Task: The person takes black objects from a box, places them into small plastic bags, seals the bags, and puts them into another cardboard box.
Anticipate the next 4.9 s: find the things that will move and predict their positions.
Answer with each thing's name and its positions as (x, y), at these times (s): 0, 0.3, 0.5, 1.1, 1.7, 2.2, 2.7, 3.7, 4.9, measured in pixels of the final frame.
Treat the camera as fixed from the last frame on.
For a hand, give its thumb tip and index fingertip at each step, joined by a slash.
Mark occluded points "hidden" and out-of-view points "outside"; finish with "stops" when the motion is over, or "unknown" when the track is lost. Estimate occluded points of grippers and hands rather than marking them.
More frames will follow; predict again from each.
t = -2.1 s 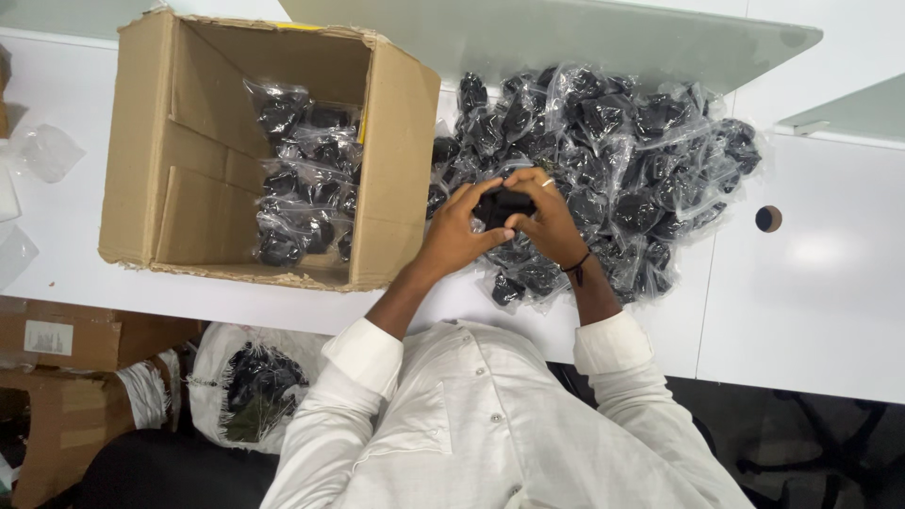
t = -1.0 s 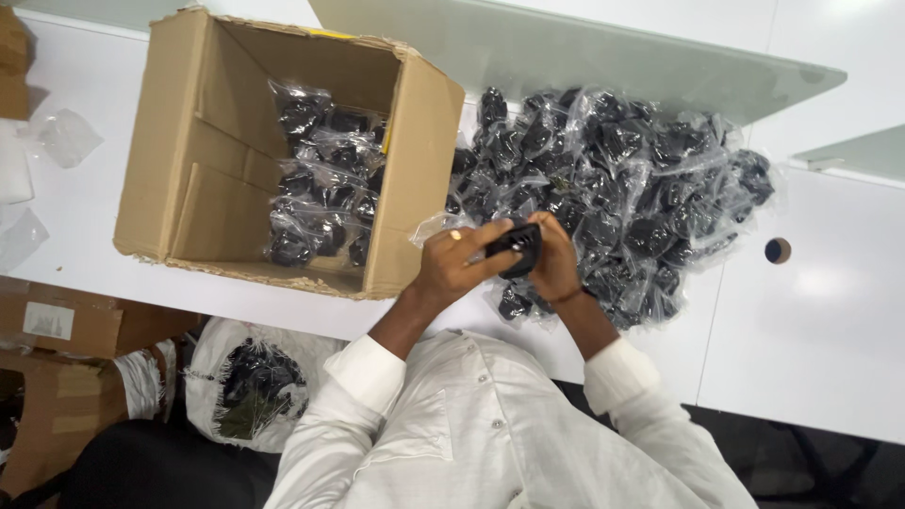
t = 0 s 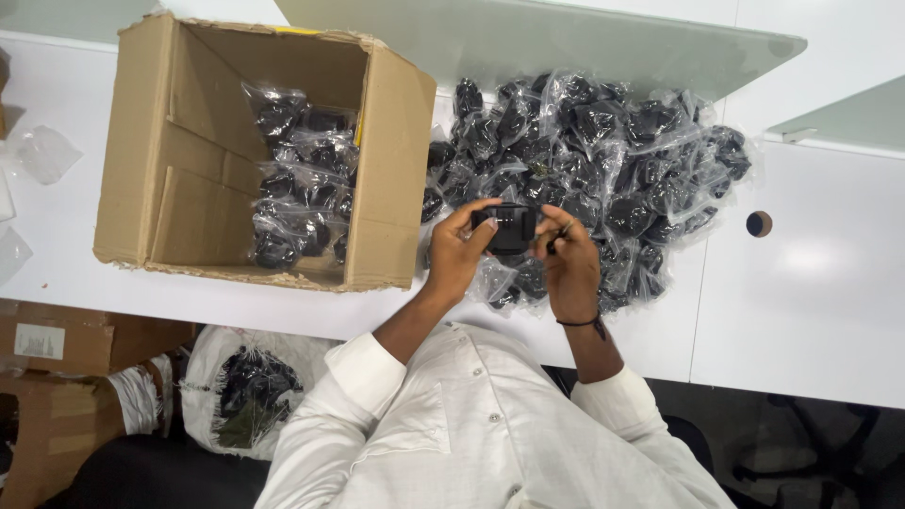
black plastic clamp mount: (505, 229) (507, 234) (509, 239) (510, 243) stops
left hand: (494, 225)/(498, 202) (496, 230)/(498, 207) (498, 233)/(501, 211) (501, 236)/(504, 218) stops
right hand: (560, 238)/(545, 212) (550, 241)/(562, 223) (542, 241)/(550, 234) (540, 241)/(546, 238) (540, 245)/(556, 231) (546, 245)/(558, 231) (559, 240)/(559, 228) stops

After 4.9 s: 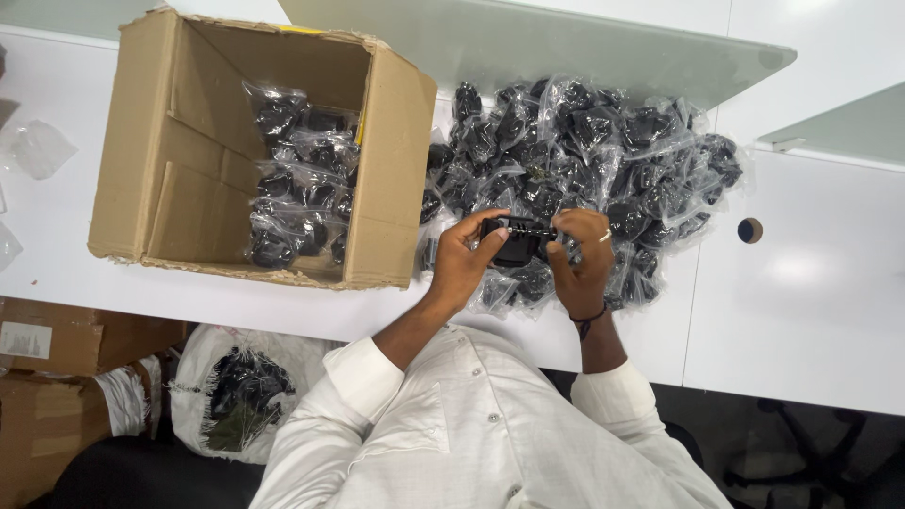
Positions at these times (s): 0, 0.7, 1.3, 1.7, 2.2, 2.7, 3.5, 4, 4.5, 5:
black plastic clamp mount: (515, 240) (514, 241) (518, 244) (521, 245) (520, 244) (524, 244) (522, 236) (541, 253) (565, 248) (542, 261)
clear zip bag: (431, 242) (431, 242) (431, 242) (431, 242) (431, 242) (431, 242) (431, 242) (445, 237) (483, 212) (496, 227)
left hand: (503, 234)/(508, 215) (502, 235)/(507, 216) (508, 237)/(513, 220) (512, 240)/(517, 221) (511, 236)/(517, 219) (515, 242)/(519, 220) (516, 237)/(517, 213) (532, 281)/(543, 233) (443, 180)/(428, 164) (477, 200)/(463, 166)
right hand: (552, 239)/(556, 224) (556, 246)/(559, 225) (550, 245)/(561, 229) (558, 246)/(563, 231) (548, 240)/(558, 232) (558, 238)/(562, 235) (590, 221)/(561, 227) (576, 230)/(535, 224) (596, 244)/(577, 221) (563, 268)/(553, 244)

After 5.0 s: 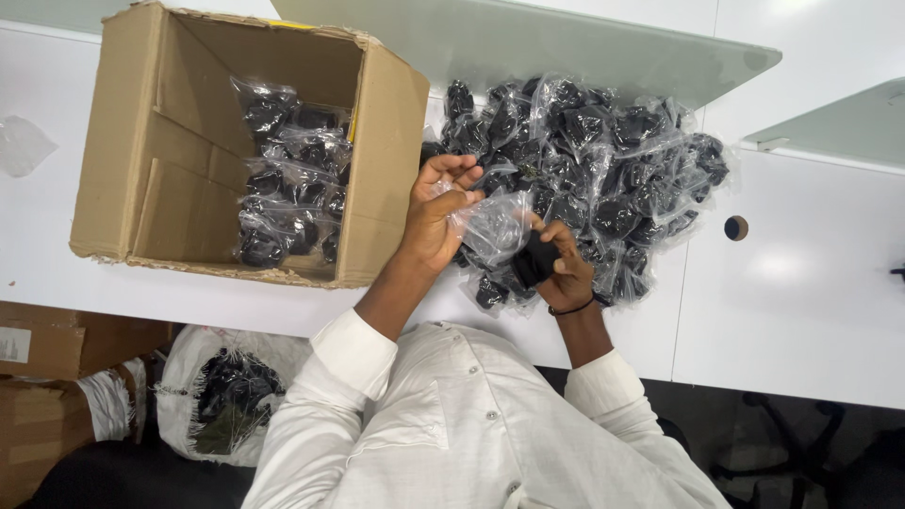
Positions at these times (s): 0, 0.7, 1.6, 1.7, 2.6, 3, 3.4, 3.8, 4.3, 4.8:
black plastic clamp mount: (536, 259) (547, 240) (536, 232) (531, 235) (564, 221) (531, 227) (542, 228) (552, 228) (533, 215) (538, 232)
clear zip bag: (491, 225) (517, 195) (516, 182) (514, 181) (492, 165) (511, 174) (516, 181) (510, 195) (513, 191) (533, 215)
left hand: (470, 197)/(456, 163) (469, 184)/(443, 159) (495, 217)/(494, 215) (494, 211)/(499, 201) (488, 197)/(482, 152) (492, 207)/(518, 176) (509, 228)/(541, 197) (516, 245)/(545, 211) (509, 217)/(520, 194) (521, 232)/(544, 217)
right hand: (557, 265)/(546, 241) (567, 240)/(553, 206) (550, 242)/(543, 208) (547, 245)/(538, 210) (582, 229)/(568, 205) (531, 242)/(552, 216) (543, 228)/(563, 213) (546, 215)/(573, 199) (536, 226)/(558, 187) (546, 208)/(562, 207)

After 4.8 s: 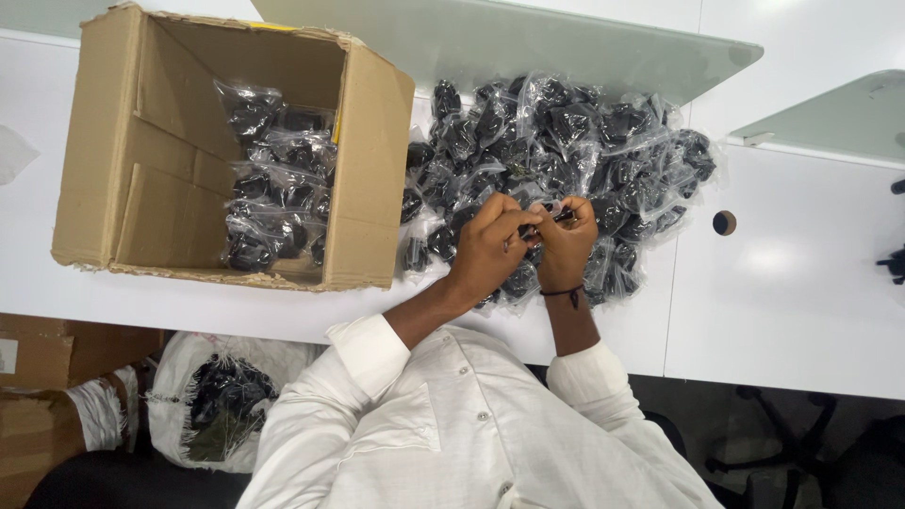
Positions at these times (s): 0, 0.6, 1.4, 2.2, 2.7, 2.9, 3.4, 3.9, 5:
black plastic clamp mount: (532, 229) (519, 222) (520, 228) (523, 233) (519, 242) (519, 244) (523, 242) (513, 238) (497, 237)
clear zip bag: (526, 212) (517, 218) (518, 225) (522, 223) (525, 234) (525, 234) (523, 236) (518, 231) (507, 231)
left hand: (515, 230)/(536, 214) (499, 214)/(513, 193) (517, 226)/(536, 204) (508, 231)/(506, 200) (499, 214)/(495, 213) (496, 213)/(481, 215) (516, 247)/(507, 199) (501, 216)/(498, 214) (493, 209)/(488, 206)
right hand: (539, 205)/(555, 203) (527, 220)/(543, 217) (516, 231)/(517, 217) (537, 227)/(556, 227) (573, 219)/(570, 206) (570, 214)/(578, 197) (564, 219)/(562, 221) (564, 213)/(565, 210) (546, 224)/(551, 209)

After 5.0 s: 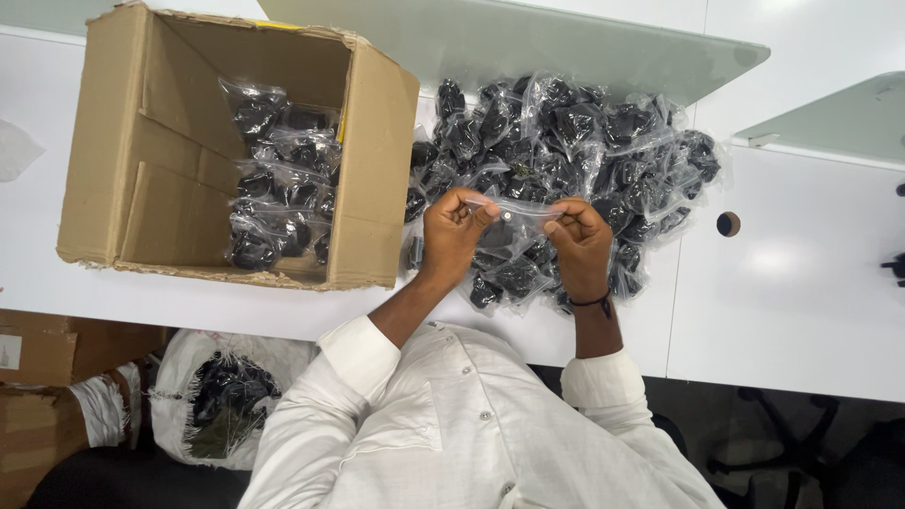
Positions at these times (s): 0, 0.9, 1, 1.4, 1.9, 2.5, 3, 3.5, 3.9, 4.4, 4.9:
black plastic clamp mount: (499, 236) (502, 238) (505, 242) (510, 242) (514, 249) (517, 248) (528, 250) (531, 251) stops
clear zip bag: (509, 230) (511, 232) (513, 236) (516, 239) (518, 242) (521, 243) (530, 244) (534, 245) stops
left hand: (495, 209)/(491, 205) (488, 211)/(485, 206) (495, 214)/(489, 204) (530, 251)/(529, 213) (524, 235)/(514, 224) (523, 234)/(514, 225) (532, 240)/(523, 231) stops
right hand: (549, 224)/(554, 209) (545, 228)/(547, 224) (548, 229)/(551, 226) (540, 236)/(541, 232) (550, 227)/(548, 222) (546, 230)/(546, 224) (549, 229)/(552, 226) (546, 233)/(549, 228) (542, 233)/(546, 233) (545, 232)/(546, 229) (554, 227)/(556, 226)

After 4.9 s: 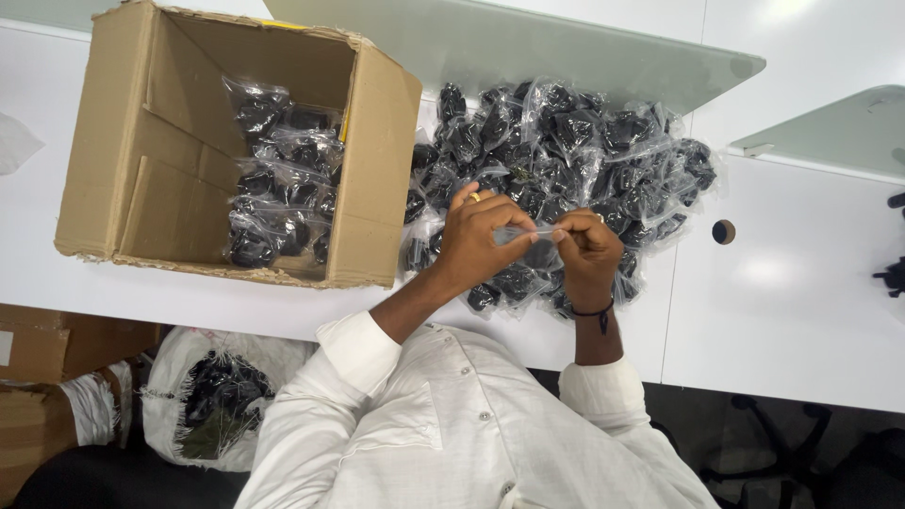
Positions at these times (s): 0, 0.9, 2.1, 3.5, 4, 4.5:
left hand: (534, 238)/(526, 234) (528, 242)/(521, 239) (528, 246)/(525, 241) (525, 242)/(521, 236) (524, 239)/(518, 231) (519, 238)/(504, 194)
right hand: (555, 230)/(557, 229) (549, 232)/(553, 231) (544, 245)/(553, 242) (564, 247)/(566, 245) stops

